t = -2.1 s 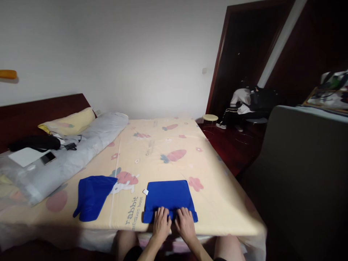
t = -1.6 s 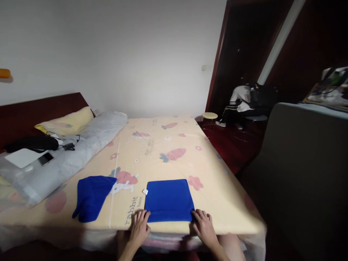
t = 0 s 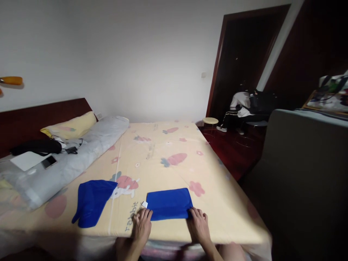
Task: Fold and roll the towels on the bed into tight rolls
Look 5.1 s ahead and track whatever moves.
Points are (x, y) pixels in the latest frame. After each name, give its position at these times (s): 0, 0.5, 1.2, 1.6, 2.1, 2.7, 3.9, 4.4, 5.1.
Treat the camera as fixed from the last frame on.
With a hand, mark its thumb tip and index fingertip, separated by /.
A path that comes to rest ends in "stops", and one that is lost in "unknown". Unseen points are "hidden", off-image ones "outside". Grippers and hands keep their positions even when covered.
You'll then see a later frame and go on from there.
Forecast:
blue towel: (169, 204) (169, 210) (169, 210) (169, 213) (168, 208) (168, 209) (169, 205) (167, 216) (198, 197)
left hand: (147, 221)/(153, 212) (145, 219)/(148, 212) (152, 227)/(159, 211) (147, 223)/(154, 209) (157, 215)/(162, 201) (154, 217)/(158, 205) (167, 224)/(165, 209) unknown
right hand: (195, 219)/(189, 210) (194, 211)/(191, 205) (192, 218)/(185, 206) (191, 211)/(187, 208) (185, 212)/(177, 199) (180, 213)/(176, 202) (169, 208)/(168, 187) (165, 221)/(163, 203) (195, 177)/(196, 164)

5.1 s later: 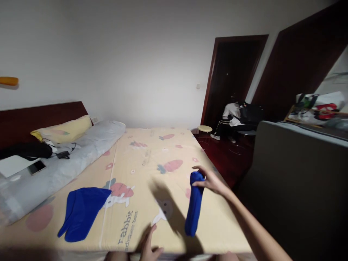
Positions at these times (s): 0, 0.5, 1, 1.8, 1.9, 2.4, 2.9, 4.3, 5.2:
blue towel: (195, 204) (220, 171) (227, 205) stops
blue towel: (84, 211) (84, 211) (84, 211) (85, 207) (85, 207) (86, 207) (124, 200) (168, 220) (180, 218)
left hand: (157, 251)/(158, 226) (154, 242)/(154, 229) (153, 242)/(154, 231) (85, 226)/(83, 225) (86, 225)/(84, 223) (88, 212)/(85, 207) (143, 203)/(146, 197) (147, 225)/(147, 224) (163, 224)/(162, 221)
right hand: (192, 183)/(192, 170) (226, 175)/(227, 170) (241, 230)/(242, 224) (246, 237)/(250, 229) (247, 237)/(252, 229) (250, 235)/(256, 231) (196, 211)/(194, 212) (193, 214)/(191, 214) (165, 239)/(163, 227)

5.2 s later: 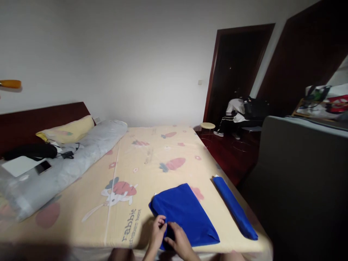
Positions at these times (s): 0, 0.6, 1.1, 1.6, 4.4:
blue towel: (183, 217) (183, 217) (174, 225) (169, 229) hidden
left hand: (166, 223)/(165, 219) (168, 231)/(166, 223) (140, 216)/(140, 219) (123, 215)/(123, 211) unknown
right hand: (168, 237)/(166, 225) (173, 224)/(174, 232) (210, 215)/(208, 220) (210, 219)/(211, 212) unknown

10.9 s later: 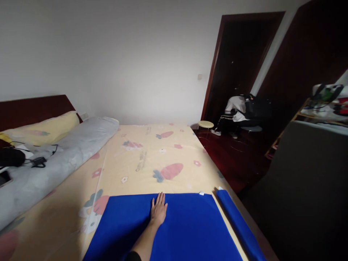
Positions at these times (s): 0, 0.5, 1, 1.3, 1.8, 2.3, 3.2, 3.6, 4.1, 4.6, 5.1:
blue towel: (162, 229) (162, 227) (164, 221) (161, 199) (154, 187) (157, 187) (156, 161) (159, 207) (161, 227) (162, 230) (162, 230)
left hand: (165, 204)/(165, 195) (163, 192)/(163, 194) (159, 171)/(158, 171) (136, 160)/(137, 159) (121, 152)/(121, 152) (121, 162)/(119, 159) (125, 155)/(123, 154) (130, 240)/(131, 241) outside outside/(166, 240) outside/(132, 246)

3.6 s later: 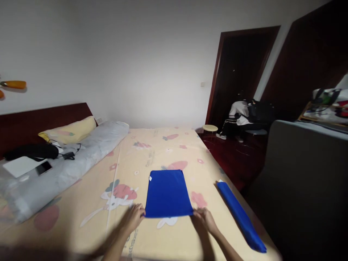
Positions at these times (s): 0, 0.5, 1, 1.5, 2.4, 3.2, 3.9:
blue towel: (167, 193) (169, 211) (169, 215) stops
left hand: (144, 215)/(146, 216) (137, 248)/(142, 249) (171, 236)/(173, 217) (149, 235)/(146, 221) (161, 215)/(157, 202) (161, 205)/(161, 193) (159, 195)/(159, 185)
right hand: (193, 210)/(194, 217) (203, 247)/(198, 242) (173, 234)/(169, 219) (187, 236)/(193, 220) (179, 213)/(185, 203) (172, 206)/(175, 195) (176, 195)/(176, 186)

